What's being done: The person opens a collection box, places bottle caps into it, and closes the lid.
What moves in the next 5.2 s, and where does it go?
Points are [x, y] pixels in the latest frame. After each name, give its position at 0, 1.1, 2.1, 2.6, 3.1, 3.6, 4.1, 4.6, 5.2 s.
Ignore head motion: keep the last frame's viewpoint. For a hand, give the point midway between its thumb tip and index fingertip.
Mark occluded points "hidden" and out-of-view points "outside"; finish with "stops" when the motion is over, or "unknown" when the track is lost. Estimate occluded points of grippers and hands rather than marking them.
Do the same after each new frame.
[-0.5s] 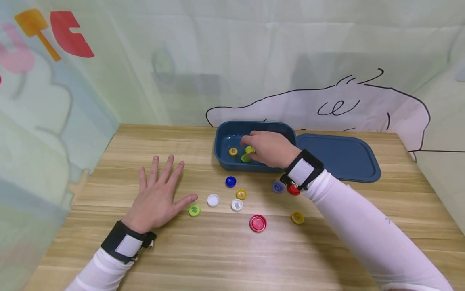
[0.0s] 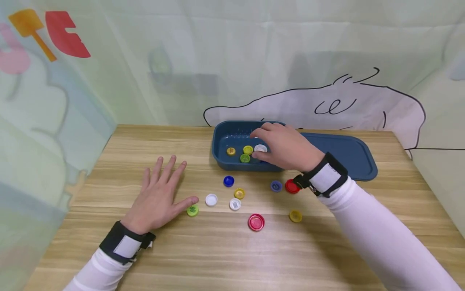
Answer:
green bottle cap: [193, 210] [192, 210] [208, 157] [230, 150] [234, 160] stops
plain white bottle cap: [211, 200] [211, 200] [211, 200] [211, 200] [211, 200] [211, 200] [211, 200] [211, 198] [221, 151]
left hand: [195, 180] [202, 211] [216, 161] [236, 150] [231, 150] [217, 175] [222, 196] [221, 201] [230, 156]
right hand: [256, 149] [307, 182] unknown

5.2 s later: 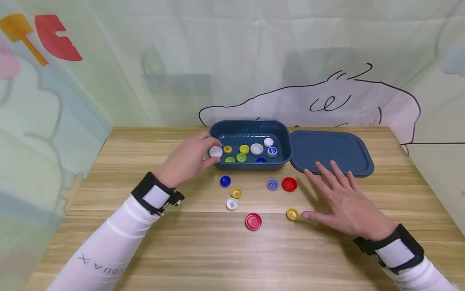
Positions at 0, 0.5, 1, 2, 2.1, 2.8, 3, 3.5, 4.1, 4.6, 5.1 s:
plain white bottle cap: [216, 151] [234, 138] [235, 147] stops
red bottle cap: [289, 184] [289, 184] [289, 184] [289, 184] [289, 184] [289, 184] [290, 183] [281, 147] [251, 132] [249, 140] [249, 140]
left hand: [226, 156] [243, 140] [244, 137] [201, 175] [199, 177] [194, 186] [194, 186] [193, 186] [191, 189] [190, 189] [181, 180]

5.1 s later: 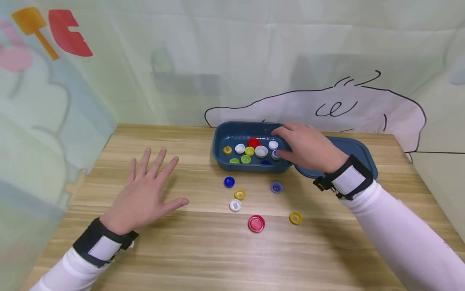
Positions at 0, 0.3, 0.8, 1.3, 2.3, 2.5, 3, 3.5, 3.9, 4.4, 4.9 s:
dark blue bottle cap: [229, 182] [229, 182] [229, 182] [229, 182] [235, 184] [237, 165] [233, 136] [233, 142] stops
left hand: [186, 179] [172, 175] [159, 173] [216, 181] [242, 186] [245, 167] [241, 139] [242, 136] [233, 150] [214, 184] [212, 198]
right hand: [279, 146] [287, 151] [297, 162] [298, 194] [314, 192] unknown

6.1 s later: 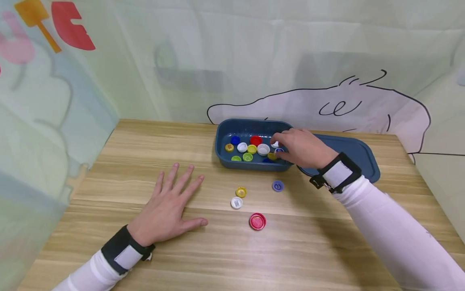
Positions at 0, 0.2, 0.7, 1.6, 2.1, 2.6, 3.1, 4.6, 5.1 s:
pale blue bottle cap: [278, 186] [278, 186] [278, 186] [277, 186] [275, 185] [264, 154] hidden [258, 161] [258, 161]
right hand: [279, 152] [279, 153] [280, 178] [278, 190] [277, 189] [266, 159] [262, 152] [257, 222] [260, 219]

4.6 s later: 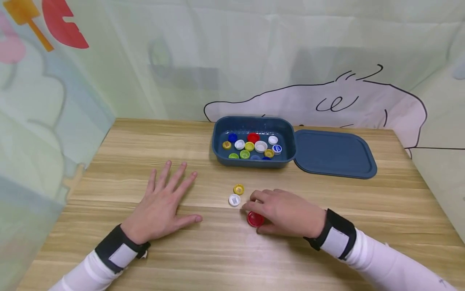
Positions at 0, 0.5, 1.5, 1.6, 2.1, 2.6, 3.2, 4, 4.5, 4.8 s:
pinkish red bottle cap: [255, 218] [255, 213] [266, 129] [265, 129] [264, 135] stops
golden yellow bottle cap: [238, 189] [238, 189] [238, 189] [238, 189] [238, 189] [238, 189] [238, 189] [238, 180] [252, 147] [258, 153]
right hand: [254, 220] [258, 216] [269, 134] [268, 134] [266, 134] [250, 153] [242, 188] [241, 185] [255, 153] [260, 151]

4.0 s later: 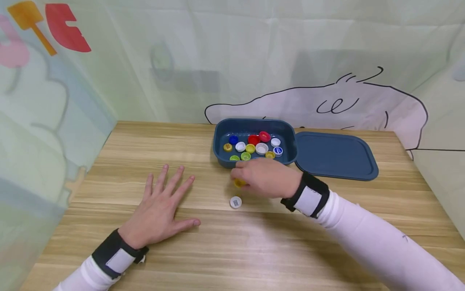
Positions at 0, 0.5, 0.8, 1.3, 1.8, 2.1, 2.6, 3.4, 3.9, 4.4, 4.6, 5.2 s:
golden yellow bottle cap: [239, 182] [252, 149] [259, 155] stops
white bottle cap with gray code: [235, 202] [235, 202] [235, 202] [235, 202] [235, 202] [234, 203] [236, 186] [273, 138] [272, 144] stops
right hand: [241, 187] [255, 155] [260, 153] [250, 167] [236, 201] [236, 207] [238, 191] [272, 142] [282, 138] [330, 134] [353, 140] [376, 154]

